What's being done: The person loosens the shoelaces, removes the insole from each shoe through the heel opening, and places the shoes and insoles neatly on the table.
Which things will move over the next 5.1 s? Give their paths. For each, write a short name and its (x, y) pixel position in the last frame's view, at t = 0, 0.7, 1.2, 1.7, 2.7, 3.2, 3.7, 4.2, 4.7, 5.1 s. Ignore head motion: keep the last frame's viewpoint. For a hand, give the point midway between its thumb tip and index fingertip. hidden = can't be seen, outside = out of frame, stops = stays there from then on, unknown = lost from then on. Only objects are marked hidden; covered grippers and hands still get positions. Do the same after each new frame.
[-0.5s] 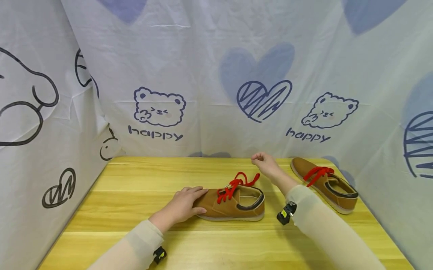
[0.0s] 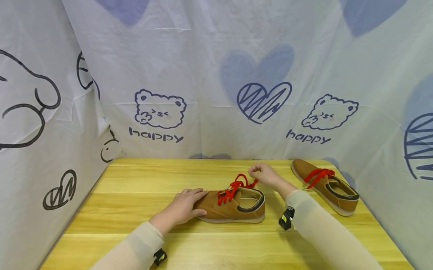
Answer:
red shoelace: (236, 187) (236, 187) (236, 186) (237, 184) (243, 178) (241, 180) (236, 184) stops
right hand: (246, 171) (246, 181) (246, 184) (247, 177) (257, 144) (248, 144) (244, 150) (247, 159) (249, 171) (249, 179)

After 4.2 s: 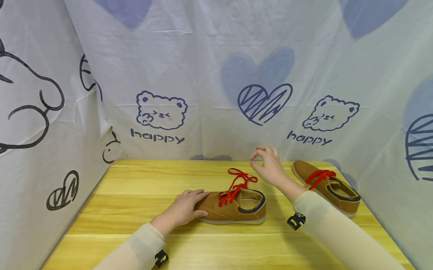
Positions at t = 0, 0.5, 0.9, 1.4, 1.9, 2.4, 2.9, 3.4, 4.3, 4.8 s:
right hand: (248, 160) (250, 172) (250, 180) (251, 187) (251, 190) (252, 196) (251, 191) (246, 190) (242, 198) (240, 201)

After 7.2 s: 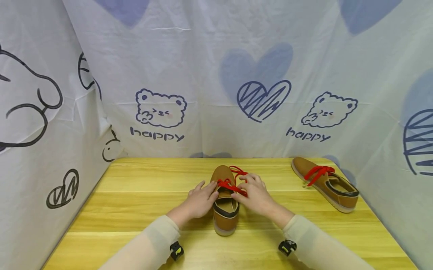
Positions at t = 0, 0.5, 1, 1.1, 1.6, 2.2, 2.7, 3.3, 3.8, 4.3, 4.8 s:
left hand: (216, 184) (216, 184) (216, 183) (215, 183) (216, 186) (209, 187) (209, 186) (216, 183) (211, 182) (205, 183) (204, 183)
right hand: (232, 190) (232, 189) (233, 186) (234, 189) (234, 191) (243, 191) (242, 191) (234, 183) (239, 182) (244, 184) (245, 184)

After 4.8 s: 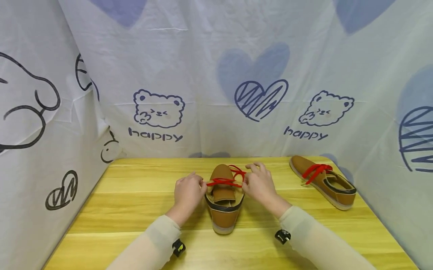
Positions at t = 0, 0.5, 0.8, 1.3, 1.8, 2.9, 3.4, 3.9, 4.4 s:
left hand: (203, 183) (206, 182) (209, 182) (212, 185) (210, 181) (215, 170) (213, 172) (214, 181) (211, 173)
right hand: (243, 183) (241, 182) (237, 181) (235, 185) (236, 187) (236, 198) (238, 197) (245, 191) (245, 195)

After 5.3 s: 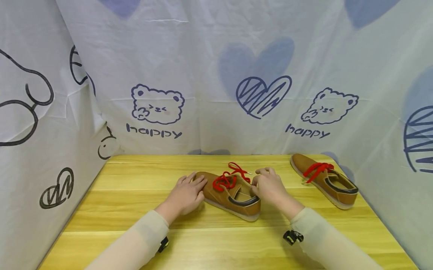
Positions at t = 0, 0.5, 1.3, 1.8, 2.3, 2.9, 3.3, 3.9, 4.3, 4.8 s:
right hand: (249, 186) (248, 182) (251, 185) (249, 181) (248, 180) (239, 182) (236, 187) (236, 188) (234, 183) (238, 176)

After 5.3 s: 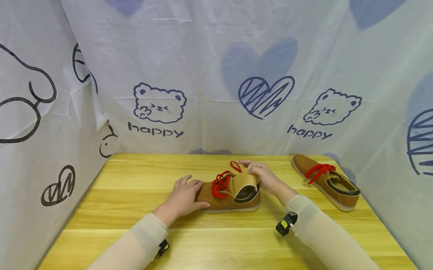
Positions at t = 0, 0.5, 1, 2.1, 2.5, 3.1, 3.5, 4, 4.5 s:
tan insole: (244, 183) (253, 183) (253, 184) (256, 184) (264, 183) (272, 181) (275, 180) (276, 181) (276, 176)
right hand: (245, 172) (251, 173) (246, 177) (251, 174) (260, 173) (270, 172) (272, 172) (275, 174) (275, 168)

